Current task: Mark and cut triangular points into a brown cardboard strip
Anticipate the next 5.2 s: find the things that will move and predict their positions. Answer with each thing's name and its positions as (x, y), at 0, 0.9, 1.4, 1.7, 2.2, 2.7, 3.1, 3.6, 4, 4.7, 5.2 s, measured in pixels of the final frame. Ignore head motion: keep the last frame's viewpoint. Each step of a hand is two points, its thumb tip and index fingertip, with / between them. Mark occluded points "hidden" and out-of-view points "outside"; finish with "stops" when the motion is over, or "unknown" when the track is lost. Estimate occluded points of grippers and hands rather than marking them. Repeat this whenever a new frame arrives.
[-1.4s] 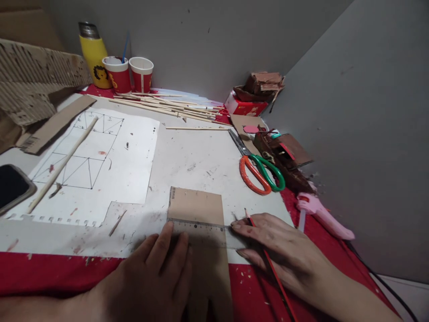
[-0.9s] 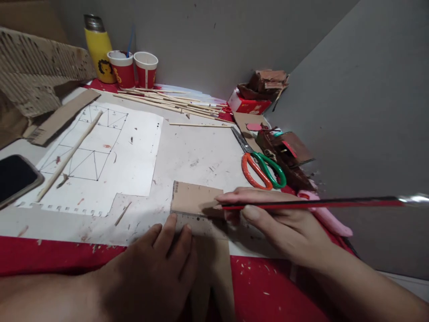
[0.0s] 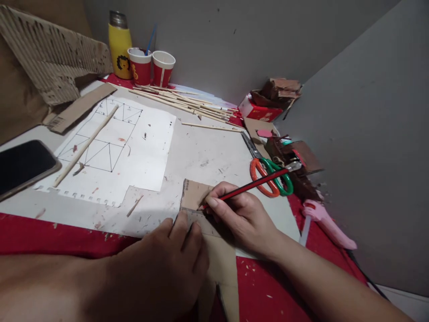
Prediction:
red and black pencil: (251, 185) (256, 192) (258, 193) (257, 192) (257, 193) (257, 195) (310, 254) (275, 262) (328, 278) (317, 272) (314, 273)
clear plastic ruler: (210, 225) (210, 224) (209, 225) (209, 225) (209, 225) (208, 224) (218, 227) (220, 227) (258, 230) (253, 232) (251, 232)
left hand: (200, 268)/(205, 242) (200, 264)/(205, 239) (202, 266)/(205, 242) (201, 267)/(205, 242) (202, 264)/(206, 242) (202, 267)/(205, 242) (197, 282)/(204, 247) (186, 258)/(199, 235) (188, 257)/(210, 242) (211, 265)/(228, 241) (215, 270)/(223, 240)
right hand: (207, 197)/(207, 208) (207, 203)/(204, 213) (207, 201)/(205, 211) (207, 203)/(204, 213) (208, 202)/(205, 212) (207, 204)/(204, 213) (245, 214)/(233, 207) (250, 241)/(241, 225) (293, 249)/(284, 231) (286, 248)/(276, 229) (286, 251)/(276, 231)

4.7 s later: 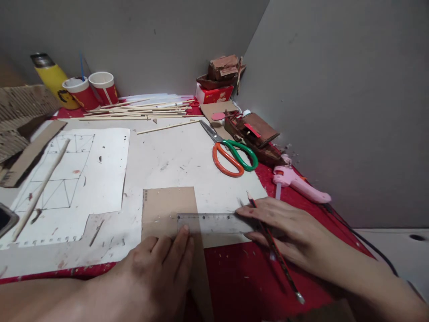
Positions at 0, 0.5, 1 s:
left hand: (183, 268)/(195, 240) (190, 271)/(193, 240) (194, 274)/(196, 239)

